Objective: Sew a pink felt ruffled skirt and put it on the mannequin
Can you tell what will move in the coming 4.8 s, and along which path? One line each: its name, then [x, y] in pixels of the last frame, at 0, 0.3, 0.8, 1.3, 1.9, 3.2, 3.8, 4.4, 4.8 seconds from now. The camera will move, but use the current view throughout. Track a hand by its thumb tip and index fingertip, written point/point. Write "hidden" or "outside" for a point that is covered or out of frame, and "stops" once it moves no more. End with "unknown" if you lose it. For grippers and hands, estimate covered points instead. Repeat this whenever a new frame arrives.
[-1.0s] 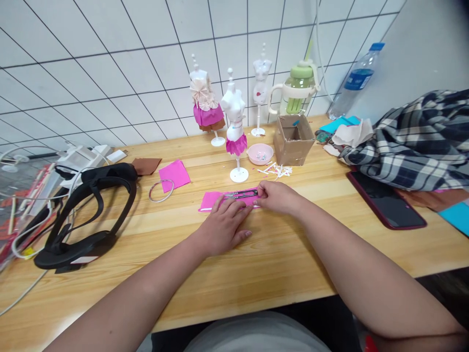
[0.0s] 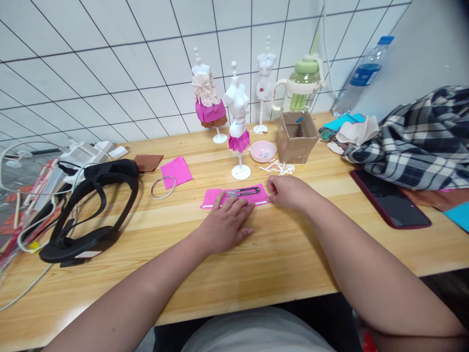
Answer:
long pink felt strip: [234, 197] [235, 196] [232, 197] [234, 198] [261, 228] [251, 219] [242, 223] [236, 228] [234, 225]
black-handled thread snips: [244, 191] [244, 191] [243, 193] [266, 177] stops
left hand: [252, 231]/[254, 207] [252, 230]/[254, 207] [248, 229]/[253, 210] [208, 195]/[198, 188] [222, 197]/[214, 190] [242, 216]/[241, 219] [236, 207]/[234, 214] [236, 209]/[237, 211] [234, 207]/[234, 208]
right hand: [271, 199]/[273, 193] [273, 195]/[274, 190] [250, 195]/[247, 192] [276, 177]/[272, 174] [244, 205]/[247, 206] [244, 187]/[246, 168] [251, 183]/[250, 181] [238, 204]/[238, 205] [236, 202]/[237, 205]

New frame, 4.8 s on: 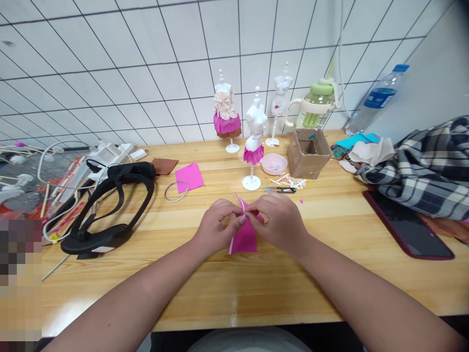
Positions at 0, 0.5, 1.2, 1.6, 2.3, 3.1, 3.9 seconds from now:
long pink felt strip: [244, 235] [238, 230] [239, 229] [239, 233] [239, 233] [238, 227] [232, 243]
left hand: [246, 217]/[245, 218] [240, 213]/[239, 219] [238, 210]/[241, 216] [241, 215]/[241, 221] [240, 218]/[240, 223] [230, 216]/[229, 220] [237, 226]/[236, 230]
right hand: [248, 212]/[248, 215] [245, 216]/[242, 215] [245, 215]/[242, 213] [247, 214]/[246, 216] [248, 216]/[248, 218] [282, 184]/[281, 186] [249, 230]/[237, 217]

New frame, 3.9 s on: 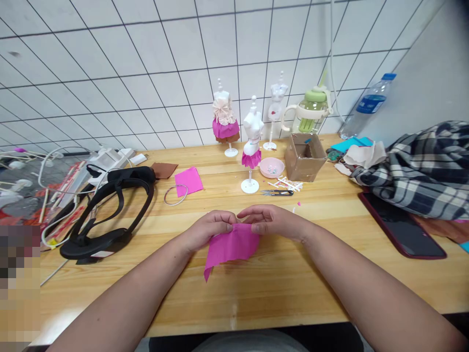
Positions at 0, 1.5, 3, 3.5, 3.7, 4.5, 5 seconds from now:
long pink felt strip: [232, 245] [235, 231] [240, 226] [241, 226] [241, 224] [246, 229] [239, 228]
left hand: [236, 229]/[235, 233] [227, 220]/[230, 219] [232, 219]/[239, 219] [233, 220]/[240, 219] [229, 217]/[238, 214] [242, 222]/[239, 227] [240, 221]/[237, 224]
right hand: [248, 233]/[236, 220] [262, 223]/[256, 221] [262, 220]/[254, 221] [253, 214]/[253, 212] [251, 217]/[254, 218] [253, 219]/[249, 213] [259, 215]/[258, 216]

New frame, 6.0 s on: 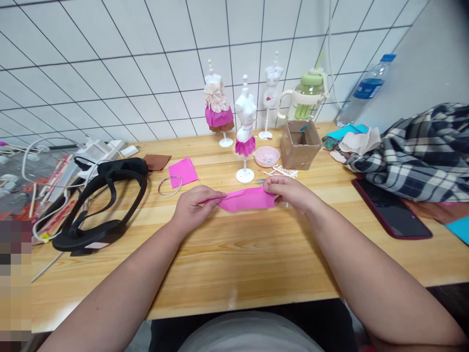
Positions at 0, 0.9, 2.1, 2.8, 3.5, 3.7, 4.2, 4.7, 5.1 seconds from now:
long pink felt strip: [246, 199] [248, 217] [241, 215] [244, 211] [245, 226] [237, 220] stops
left hand: [219, 199]/[225, 198] [236, 214]/[235, 209] [231, 209]/[227, 214] [223, 206]/[230, 202] [238, 214]/[235, 216] [235, 209]/[231, 212] [238, 207]/[239, 208] stops
right hand: [264, 191]/[264, 191] [248, 211]/[248, 216] [253, 205]/[253, 210] [249, 204]/[249, 206] [240, 212]/[241, 219] [241, 205]/[240, 195] [240, 202]/[240, 203] [242, 203]/[242, 207] [240, 201]/[240, 203]

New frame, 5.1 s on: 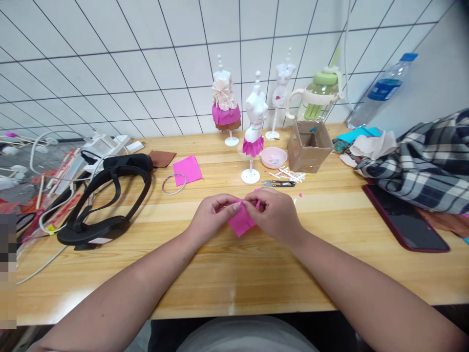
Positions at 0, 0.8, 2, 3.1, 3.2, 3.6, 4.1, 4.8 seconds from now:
white tape backing strip: hidden hidden hidden hidden hidden hidden [243, 201] [256, 188]
right hand: [246, 203]/[245, 205] [244, 207]/[235, 204] [246, 204]/[243, 204] [245, 207]/[245, 208] [245, 207]/[245, 208] [245, 205]/[246, 206] [248, 203]/[249, 206] [288, 168]/[283, 155]

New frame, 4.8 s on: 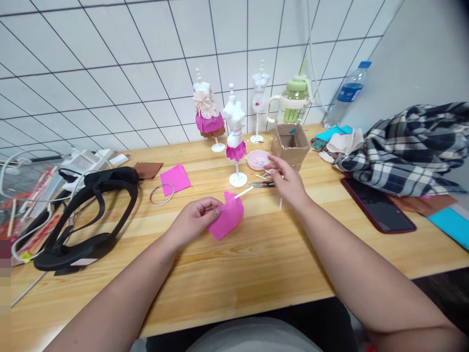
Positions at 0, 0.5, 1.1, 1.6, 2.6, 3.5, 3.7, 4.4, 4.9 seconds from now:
long pink felt strip: [227, 217] [222, 220] [217, 239] [235, 219] [237, 225] [235, 229] [234, 228] stops
white tape backing strip: [244, 192] [256, 184] hidden hidden hidden hidden hidden hidden hidden
left hand: [226, 211]/[225, 213] [224, 211]/[223, 213] [214, 224]/[219, 222] [217, 211]/[215, 211] [202, 199]/[218, 191] [230, 221]/[227, 226] [229, 222]/[229, 224] stops
right hand: [272, 170]/[267, 158] [262, 183]/[254, 183] [240, 234]/[224, 229] [251, 218]/[240, 211] [243, 222]/[231, 223] [245, 221]/[235, 219] [246, 219]/[237, 216] [239, 223]/[240, 227] [239, 218]/[239, 220]

